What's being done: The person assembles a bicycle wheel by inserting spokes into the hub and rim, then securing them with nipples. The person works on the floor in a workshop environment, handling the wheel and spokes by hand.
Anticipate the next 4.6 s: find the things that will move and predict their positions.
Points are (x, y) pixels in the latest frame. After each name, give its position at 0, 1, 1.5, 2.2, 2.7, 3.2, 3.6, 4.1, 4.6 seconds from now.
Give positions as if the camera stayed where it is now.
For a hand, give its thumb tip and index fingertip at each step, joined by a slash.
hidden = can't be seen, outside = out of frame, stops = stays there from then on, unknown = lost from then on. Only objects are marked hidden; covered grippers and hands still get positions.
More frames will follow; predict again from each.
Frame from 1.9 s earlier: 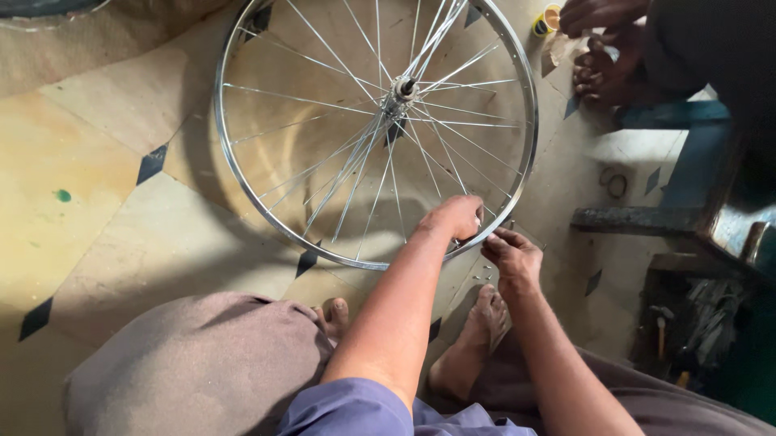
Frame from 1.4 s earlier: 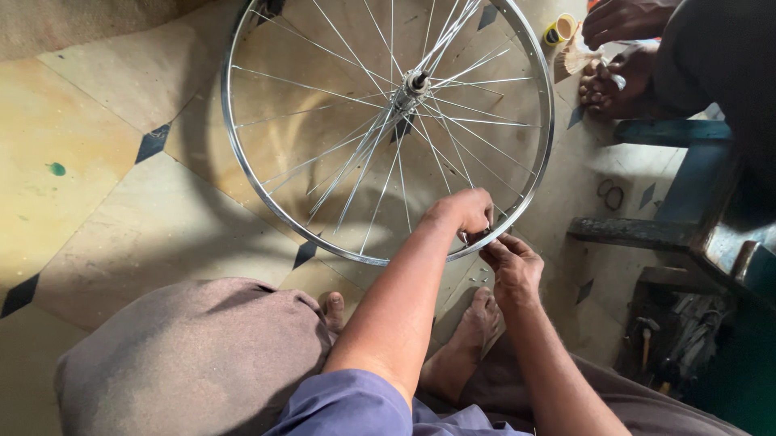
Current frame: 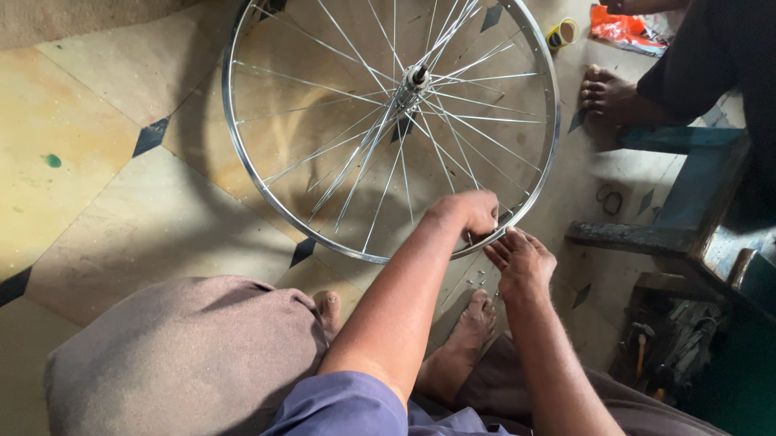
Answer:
spoked metal bicycle wheel: (400, 97) (402, 95) (403, 94) (385, 87) (389, 117) (379, 97) (403, 86) (409, 96) (403, 103)
yellow paper cup of tea: (561, 34) (561, 34) (561, 34) (561, 34) (574, 25) (568, 102) (583, 286) (588, 310) (584, 309)
left hand: (485, 228)/(489, 230) (481, 235)/(485, 228) (481, 233)/(483, 228) (452, 237)/(451, 233) (453, 241)/(452, 239) (451, 237)/(449, 235) (458, 234)/(458, 230) (439, 247)/(439, 241) (398, 268)/(398, 262)
right hand: (514, 230)/(512, 229) (526, 216)/(508, 234) (529, 211)/(506, 231) (565, 85)/(585, 80) (559, 32)/(593, 5) (557, 114)/(577, 94) (581, 297)/(583, 273) (587, 325)/(587, 305) (511, 209)/(507, 210)

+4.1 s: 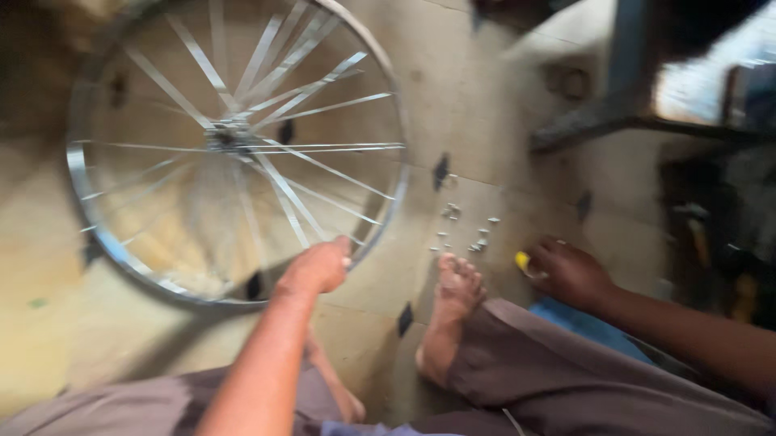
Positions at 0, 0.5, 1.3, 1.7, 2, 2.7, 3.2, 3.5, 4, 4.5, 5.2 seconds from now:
spoked metal bicycle wheel: (234, 140) (230, 151) (211, 164) (223, 162) (222, 162) (227, 156) (221, 152) (221, 154) (235, 157) (243, 152) (240, 152)
left hand: (338, 263)/(343, 253) (300, 301)/(307, 291) (260, 170)/(262, 169) (246, 146)/(248, 150) (239, 141)/(243, 148) (326, 167)/(319, 148) (316, 170)/(309, 161) (319, 180)/(295, 176) (378, 220)/(379, 218) stops
right hand: (530, 279)/(528, 256) (386, 199)/(403, 192) (388, 204)/(368, 228) (395, 205)/(375, 230) (397, 202)/(378, 229) (437, 170)/(434, 185) (450, 182)/(462, 175) (448, 178)/(450, 172) (399, 223)/(398, 219) (394, 230)/(391, 225) (399, 208)/(396, 217)

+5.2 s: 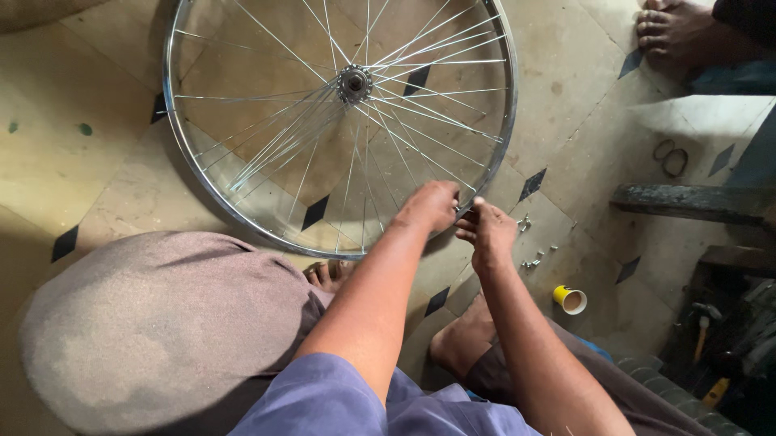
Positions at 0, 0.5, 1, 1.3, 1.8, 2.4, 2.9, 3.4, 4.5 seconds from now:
spoked metal bicycle wheel: (348, 87) (346, 88) (353, 91) (348, 91) (343, 92) (346, 94) (349, 98) (350, 98) (337, 106)
left hand: (453, 208)/(454, 198) (451, 211)/(448, 204) (440, 222)/(443, 212) (435, 225)/(436, 211) (434, 225)/(433, 214) (448, 165)/(430, 147) (475, 185)/(472, 186) (478, 191)/(477, 191) (469, 200)/(465, 188)
right hand: (478, 200)/(470, 208) (486, 186)/(467, 210) (509, 182)/(501, 202) (518, 206)/(523, 206) (519, 209)/(523, 205) (505, 177)/(503, 175) (491, 204)/(490, 196) (488, 201)/(492, 186) (487, 186)/(483, 194)

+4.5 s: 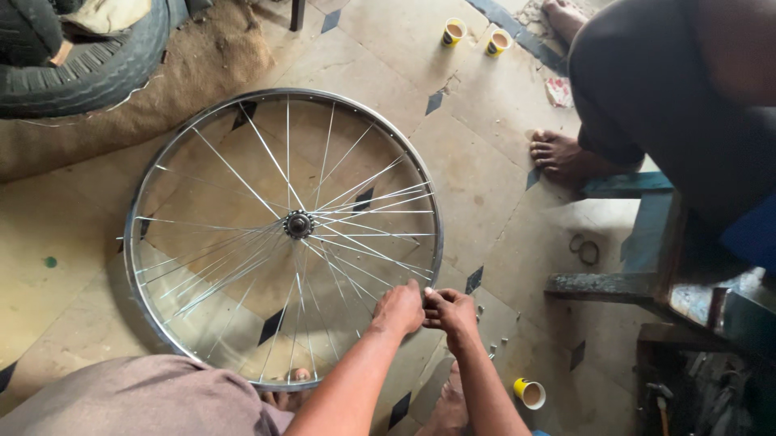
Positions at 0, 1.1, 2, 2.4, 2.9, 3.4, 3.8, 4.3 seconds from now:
spoked metal bicycle wheel: (293, 230) (303, 226) (306, 221) (306, 220) (301, 217) (316, 213) stops
left hand: (416, 304)/(412, 294) (421, 310)/(419, 285) (428, 297)/(417, 292) (424, 295)/(417, 291) (424, 283)/(420, 284) (447, 269)/(442, 272) stops
right hand: (430, 290)/(428, 298) (431, 306)/(433, 297) (432, 304)/(430, 299) (433, 304)/(431, 302) (445, 292)/(440, 290) (464, 282)/(457, 276) (464, 282)/(461, 277) (463, 284)/(463, 270)

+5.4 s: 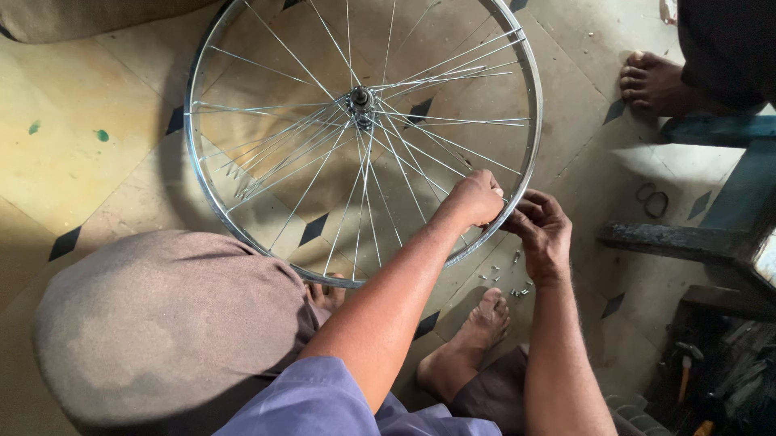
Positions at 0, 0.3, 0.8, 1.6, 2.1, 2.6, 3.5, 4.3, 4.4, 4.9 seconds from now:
spoked metal bicycle wheel: (361, 111) (362, 110) (361, 110) (358, 110) (361, 109) (344, 121) (350, 115) (356, 117) stops
left hand: (502, 191)/(497, 191) (499, 190)/(497, 189) (498, 189)/(496, 190) (492, 194)/(491, 192) (473, 141)/(454, 164) (391, 125)/(407, 137) (403, 133)/(391, 144) (406, 104)/(414, 115) (409, 104)/(414, 119) (425, 127)/(441, 138)
right hand: (514, 210)/(518, 195) (513, 206)/(513, 200) (511, 206)/(509, 201) (506, 207)/(506, 201) (503, 191)/(491, 194) (455, 243)/(448, 245) (424, 246)/(412, 256) stops

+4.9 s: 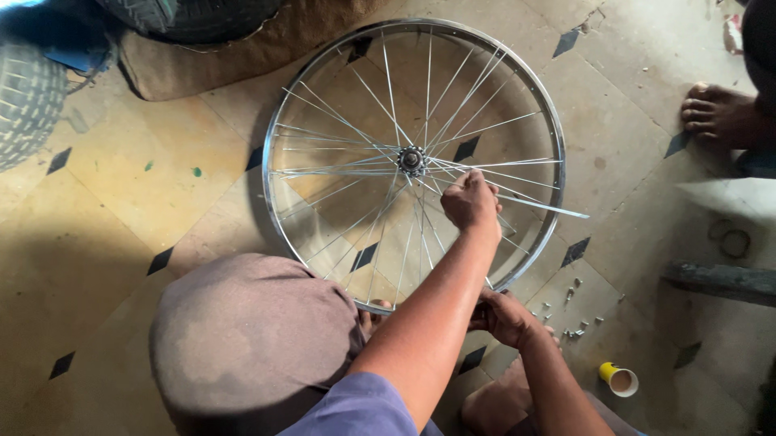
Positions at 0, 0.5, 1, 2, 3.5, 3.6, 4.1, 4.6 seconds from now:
left hand: (475, 170)/(491, 181) (472, 161)/(477, 182) (483, 164)/(499, 172) (479, 199)/(480, 191) (475, 212)/(471, 201) (474, 212)/(470, 199) (468, 211)/(459, 186) (474, 203)/(464, 181)
right hand: (474, 287)/(463, 296) (475, 288)/(463, 294) (476, 289)/(464, 297) (589, 258)/(591, 260) (510, 234)/(525, 194) (509, 231)/(520, 194) (514, 227)/(530, 191) (538, 226)/(549, 208)

